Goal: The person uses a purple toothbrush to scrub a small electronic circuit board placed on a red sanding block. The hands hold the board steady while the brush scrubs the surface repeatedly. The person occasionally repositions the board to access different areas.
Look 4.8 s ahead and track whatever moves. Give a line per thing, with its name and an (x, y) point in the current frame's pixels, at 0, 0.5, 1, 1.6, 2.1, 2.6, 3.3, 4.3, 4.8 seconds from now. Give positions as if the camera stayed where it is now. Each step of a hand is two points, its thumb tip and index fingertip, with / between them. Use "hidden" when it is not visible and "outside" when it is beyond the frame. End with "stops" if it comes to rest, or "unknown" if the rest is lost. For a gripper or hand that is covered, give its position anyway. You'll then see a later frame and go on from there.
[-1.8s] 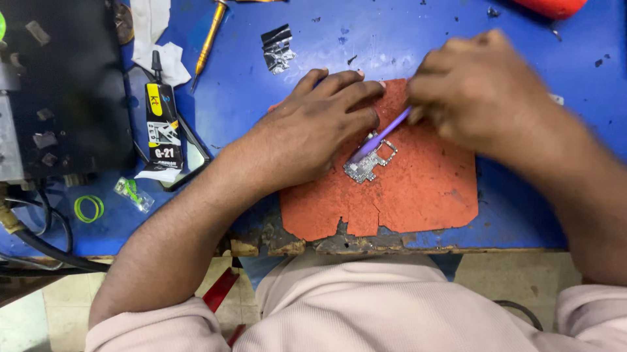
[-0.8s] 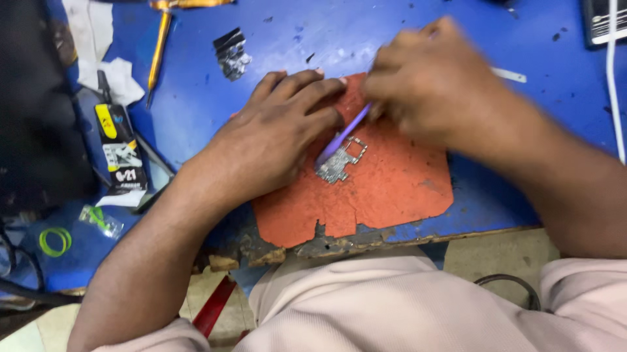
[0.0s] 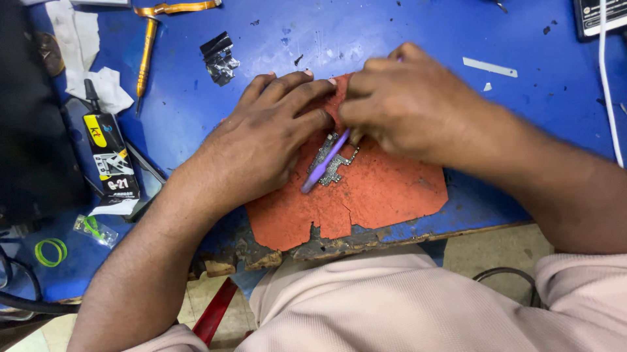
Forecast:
purple toothbrush: (352, 124) (372, 93) (360, 127) (367, 123) (376, 97) (353, 132) (353, 126) (356, 126) (383, 90)
right hand: (373, 130)/(361, 125) (381, 102)/(373, 91) (383, 131)/(360, 126) (393, 123)/(372, 117) (389, 109)/(372, 100) (384, 127)/(362, 121) (379, 126)/(361, 123) (378, 130)/(364, 122) (389, 100)/(379, 90)

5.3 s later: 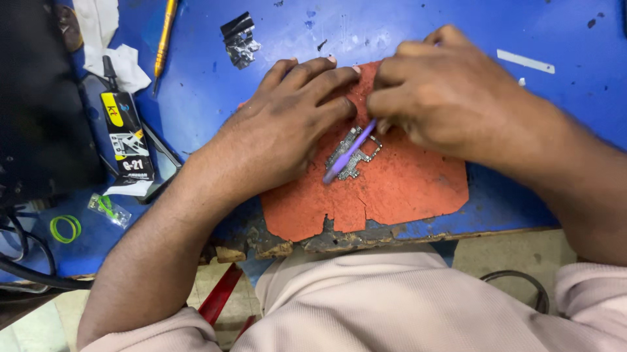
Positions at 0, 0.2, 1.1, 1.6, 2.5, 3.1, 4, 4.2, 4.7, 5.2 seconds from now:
purple toothbrush: (381, 115) (409, 79) (389, 112) (401, 95) (382, 105) (316, 51) (293, 84) (285, 83) (287, 76) (298, 85)
left hand: (318, 140)/(345, 111) (314, 136)/(344, 110) (317, 135)/(345, 110) (316, 135)/(347, 107) (330, 124)/(355, 84) (314, 99)/(330, 84) (312, 102)/(310, 95) (312, 111)/(306, 101) (315, 109)/(314, 95) (320, 104)/(324, 101)
right hand: (411, 116)/(387, 107) (420, 90)/(406, 78) (411, 121)/(394, 113) (419, 103)/(406, 95) (403, 105)/(391, 98) (397, 51)/(398, 23) (386, 100)/(368, 94) (397, 103)/(364, 100) (399, 101)/(367, 101) (399, 118)/(369, 102)

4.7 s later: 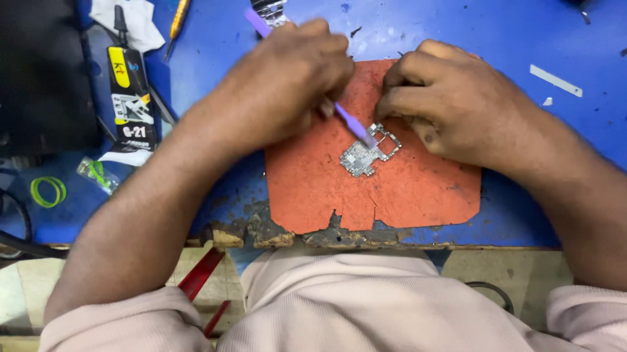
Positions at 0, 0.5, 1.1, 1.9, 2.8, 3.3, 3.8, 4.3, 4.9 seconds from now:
purple toothbrush: (312, 80) (322, 91) (321, 89) (325, 103) (316, 95) (334, 126) (320, 108) (307, 95) (303, 98)
left hand: (333, 117)/(336, 103) (341, 113)/(346, 111) (344, 116)/(354, 105) (333, 110)/(336, 99) (340, 118)/(351, 113) (349, 136)/(361, 131) (331, 121)/(342, 116) (324, 119)/(328, 114) (320, 122)/(321, 119)
right hand: (414, 121)/(385, 116) (412, 137)/(386, 118) (404, 163)/(377, 125) (404, 165)/(383, 126) (402, 164)/(381, 125) (403, 164)/(384, 128) (404, 165)/(384, 129) (403, 166)/(381, 129) (400, 166)/(378, 129)

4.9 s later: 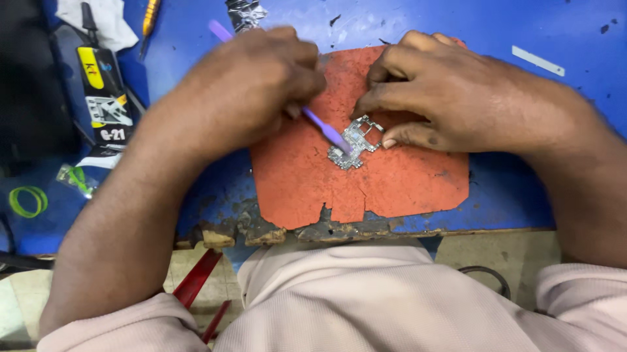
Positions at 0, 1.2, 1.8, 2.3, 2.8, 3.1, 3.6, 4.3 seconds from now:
purple toothbrush: (281, 89) (279, 88) (284, 87) (301, 110) (293, 95) (293, 95) (297, 96) (284, 88)
left hand: (301, 114)/(302, 110) (301, 111)/(306, 106) (305, 109)/(315, 103) (313, 117)/(330, 115) (307, 106)/(328, 96) (311, 107)/(325, 101) (315, 114)/(322, 110) (300, 106)/(308, 101)

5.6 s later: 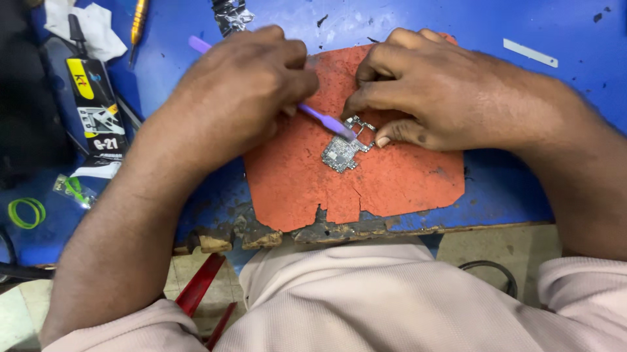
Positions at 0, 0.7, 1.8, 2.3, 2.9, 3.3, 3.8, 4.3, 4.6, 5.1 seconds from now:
purple toothbrush: (274, 90) (277, 91) (293, 119) (273, 97) (284, 112) (271, 98) (297, 128) (271, 101) (284, 113) (284, 111)
left hand: (293, 112)/(300, 104) (296, 108)/(306, 101) (315, 129)/(322, 126) (294, 115)/(297, 113) (310, 127)/(313, 121) (296, 119)/(297, 115) (318, 136)/(323, 135) (291, 119)/(293, 117) (303, 126)/(302, 128) (302, 122)/(309, 118)

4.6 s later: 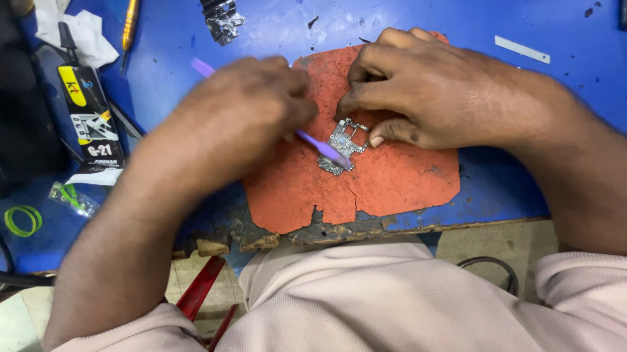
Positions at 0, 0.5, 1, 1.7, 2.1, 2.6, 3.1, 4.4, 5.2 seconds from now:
purple toothbrush: (273, 115) (273, 113) (280, 122) (285, 119) (279, 107) (282, 111) (267, 99) (279, 106) (269, 97)
left hand: (293, 128)/(293, 130) (292, 123)/(299, 120) (300, 132)/(300, 131) (302, 129)/(308, 127) (302, 118)/(303, 114) (300, 120)/(298, 119) (288, 114)/(290, 110) (302, 120)/(309, 114) (295, 111)/(298, 107)

